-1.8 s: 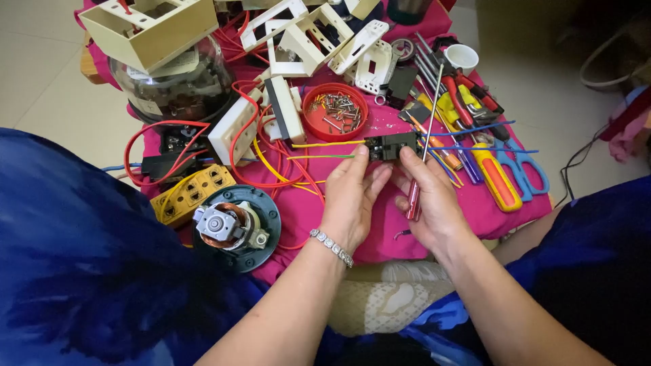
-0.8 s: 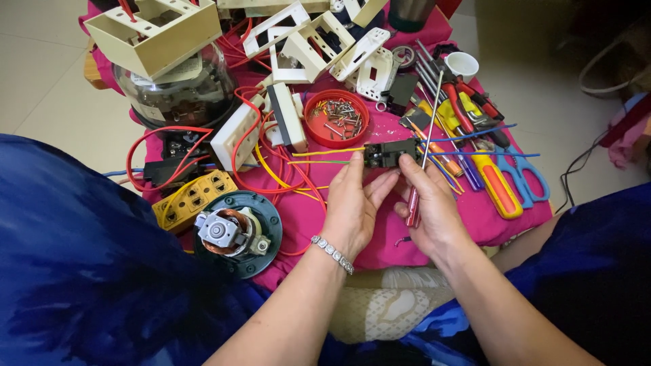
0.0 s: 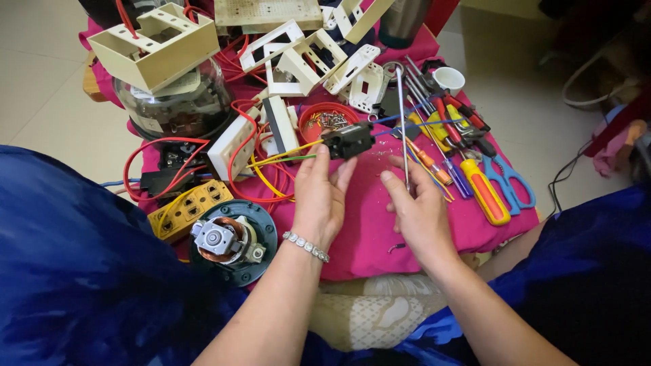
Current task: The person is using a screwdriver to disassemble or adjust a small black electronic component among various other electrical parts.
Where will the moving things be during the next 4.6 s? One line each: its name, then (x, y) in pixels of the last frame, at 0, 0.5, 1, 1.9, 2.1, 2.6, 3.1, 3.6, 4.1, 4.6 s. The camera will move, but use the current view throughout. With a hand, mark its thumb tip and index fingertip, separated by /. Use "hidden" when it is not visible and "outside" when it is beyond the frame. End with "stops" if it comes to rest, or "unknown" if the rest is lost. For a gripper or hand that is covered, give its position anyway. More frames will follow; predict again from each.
black circuit breaker with yellow and blue wires: (347, 140) (333, 136) (329, 133) (326, 134) (326, 133) (326, 133) (328, 131) stops
long screwdriver with red handle: (405, 155) (379, 177) (374, 214) (377, 216) (377, 215) (375, 212) (373, 210) (373, 210) (373, 211) (379, 216)
left hand: (320, 148)/(321, 148) (308, 143)/(309, 143) (303, 146)/(307, 141) (299, 146)/(303, 141) (299, 145)/(303, 140) (299, 145)/(303, 140) (304, 143)/(305, 129) (305, 142)/(308, 125) stops
right hand: (386, 176)/(392, 162) (388, 214)/(394, 204) (395, 244)/(388, 239) (394, 249)/(387, 228) (394, 248)/(387, 227) (395, 245)/(386, 220) (393, 243)/(384, 218) (394, 239)/(384, 217) (396, 233)/(381, 217) (406, 226)/(379, 216)

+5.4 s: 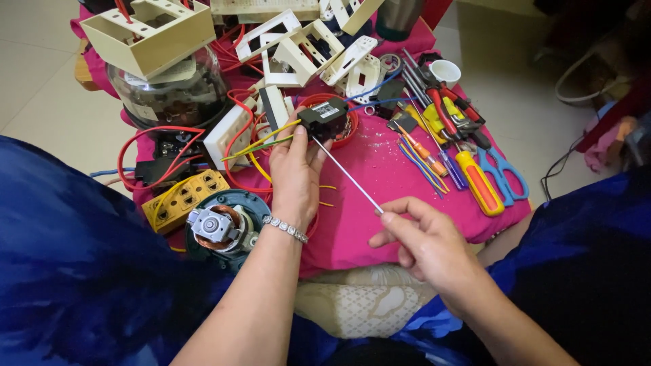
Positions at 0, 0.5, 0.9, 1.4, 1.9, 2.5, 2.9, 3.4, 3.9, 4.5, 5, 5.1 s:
black circuit breaker with yellow and blue wires: (323, 119) (324, 118) (327, 120) (326, 120) (327, 120) (327, 120) (327, 120) (327, 118) (332, 118) (331, 117) (343, 116) (354, 120)
long screwdriver with red handle: (371, 202) (377, 203) (378, 204) (377, 205) (377, 203) (379, 204) (380, 204) (376, 202) (376, 196) (375, 201) (420, 136) (423, 127)
left hand: (299, 126)/(300, 106) (300, 130)/(303, 108) (302, 131)/(306, 110) (301, 131)/(305, 110) (302, 130)/(307, 108) (302, 130)/(307, 109) (304, 131)/(307, 109) (302, 129)/(306, 108) (305, 128)/(308, 111) (305, 126)/(308, 105) (310, 128)/(312, 127) (322, 133)/(325, 132)
right hand: (389, 215)/(381, 212) (397, 210)/(380, 215) (400, 207)/(383, 217) (402, 208)/(378, 213) (401, 207)/(379, 217) (401, 209)/(383, 211) (404, 208)/(378, 201) (395, 212)/(376, 201) (394, 221)/(380, 202) (399, 211)/(370, 203) (388, 154)/(394, 152) (386, 136)/(400, 128)

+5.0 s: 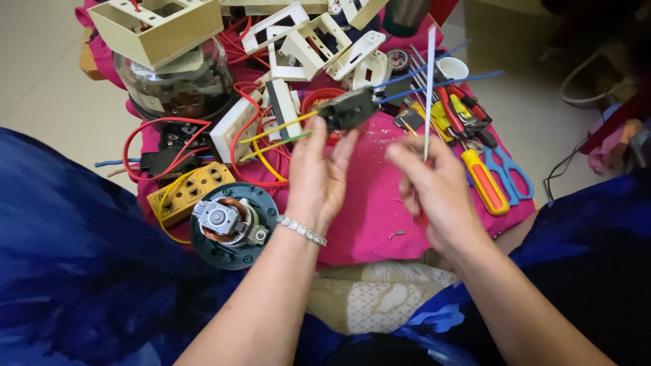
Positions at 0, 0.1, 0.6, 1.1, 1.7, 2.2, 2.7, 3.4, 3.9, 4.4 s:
black circuit breaker with yellow and blue wires: (348, 109) (360, 114) (400, 126) (394, 134) (393, 136) (395, 131) (383, 139) (329, 114) (333, 117) (335, 115)
long screwdriver with red handle: (427, 130) (430, 121) (439, 136) (435, 137) (435, 137) (433, 138) (422, 133) (387, 199) (383, 198) (380, 198)
left hand: (314, 121)/(317, 120) (327, 125)/(330, 125) (362, 138)/(363, 129) (358, 142)/(364, 147) (353, 141)/(360, 151) (360, 138)/(358, 132) (348, 133)/(354, 138) (300, 128)/(305, 123) (304, 129)/(310, 121) (306, 127)/(312, 120)
right hand: (394, 147)/(400, 145) (392, 129)/(406, 121) (422, 122)/(414, 140) (410, 131)/(413, 146) (408, 134)/(411, 146) (411, 129)/(413, 147) (395, 138)/(400, 150) (402, 230)/(389, 199) (396, 224)/(383, 199) (391, 223)/(378, 196)

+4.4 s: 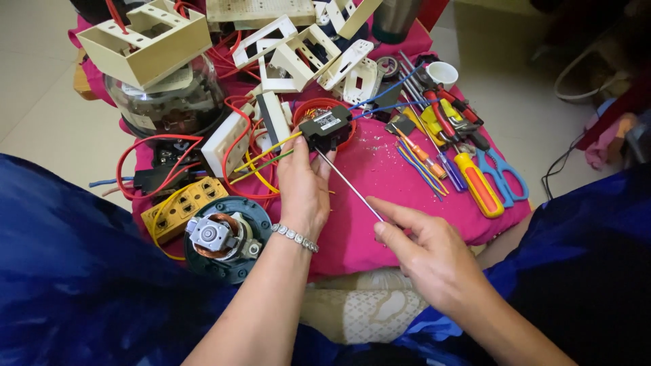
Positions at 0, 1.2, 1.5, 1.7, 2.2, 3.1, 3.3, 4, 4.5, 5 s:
black circuit breaker with yellow and blue wires: (325, 127) (319, 128) (320, 128) (323, 129) (327, 129) (327, 127) (319, 120) (354, 139) stops
long screwdriver with red handle: (371, 209) (370, 202) (367, 198) (370, 199) (375, 206) (386, 213) (377, 214) (413, 132) (440, 130) (410, 146)
left hand: (298, 141)/(303, 132) (291, 138)/(294, 125) (294, 138)/(295, 121) (298, 143)/(298, 121) (295, 131)/(303, 123) (296, 129)/(303, 120) (284, 125)/(294, 118) (314, 132)/(327, 136) (321, 136)/(335, 141) (320, 136)/(331, 140)
right hand: (382, 234)/(370, 207) (387, 228)/(373, 202) (384, 223)/(371, 200) (386, 222)/(373, 199) (391, 219)/(372, 200) (403, 214)/(372, 198) (395, 229)/(375, 236) (392, 133)/(392, 142) (410, 137)/(410, 144) (393, 139)/(387, 153)

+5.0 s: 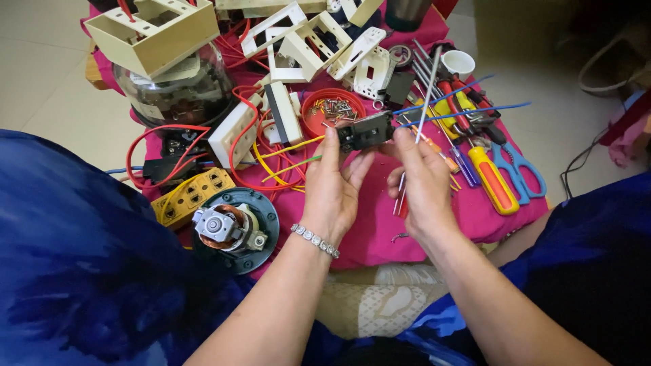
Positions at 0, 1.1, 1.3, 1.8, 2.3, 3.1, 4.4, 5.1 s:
black circuit breaker with yellow and blue wires: (365, 132) (364, 137) (351, 122) (215, 102) (200, 112) (207, 128) stops
long screwdriver with red handle: (418, 137) (425, 133) (418, 135) (405, 139) (404, 144) (400, 159) (443, 128) (424, 160)
black circuit breaker without wires: (398, 88) (398, 88) (398, 88) (398, 88) (398, 88) (398, 88) (453, 101) (379, 161)
left hand: (327, 127)/(337, 131) (366, 162)/(356, 120) (349, 147)/(343, 109) (232, 118)/(197, 105) (213, 120)/(172, 104) (366, 175)/(372, 148) (420, 219)/(425, 200) (367, 143)/(370, 155)
right hand: (401, 129)/(394, 144) (390, 133)/(399, 143) (388, 133)/(388, 139) (382, 146)/(377, 146) (382, 149)/(378, 147) (383, 170)/(381, 165) (427, 136)/(433, 111) (403, 176)/(401, 166)

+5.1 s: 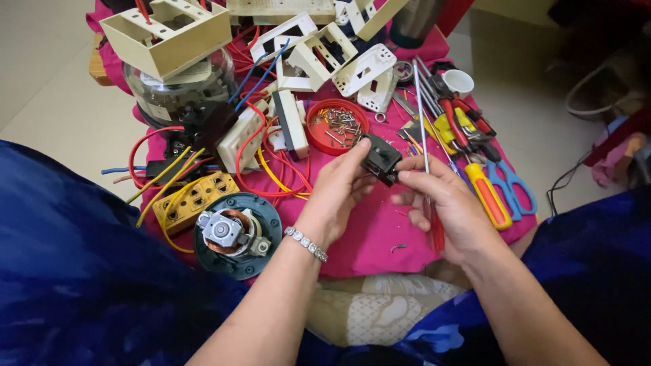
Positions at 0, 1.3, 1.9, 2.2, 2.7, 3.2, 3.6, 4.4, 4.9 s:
long screwdriver with red handle: (425, 158) (394, 182) (405, 202) (404, 211) (401, 214) (399, 210) (391, 212) (388, 211) (385, 210)
black circuit breaker without wires: (379, 159) (333, 138) (344, 148) (343, 147) (341, 144) (340, 142) (337, 141) (332, 144) (329, 142)
left hand: (369, 142)/(372, 155) (352, 151)/(321, 136) (355, 170)/(331, 136) (356, 169)/(329, 131) (352, 164)/(330, 129) (351, 161)/(330, 126) (346, 161)/(326, 124) (341, 164)/(324, 127) (336, 163)/(317, 127)
right hand: (405, 174)/(403, 164) (402, 208)/(399, 177) (419, 221)/(404, 197) (426, 215)/(398, 207) (417, 219)/(388, 203) (422, 217)/(390, 215) (417, 226)/(385, 223) (417, 225)/(385, 220) (400, 241)/(388, 218)

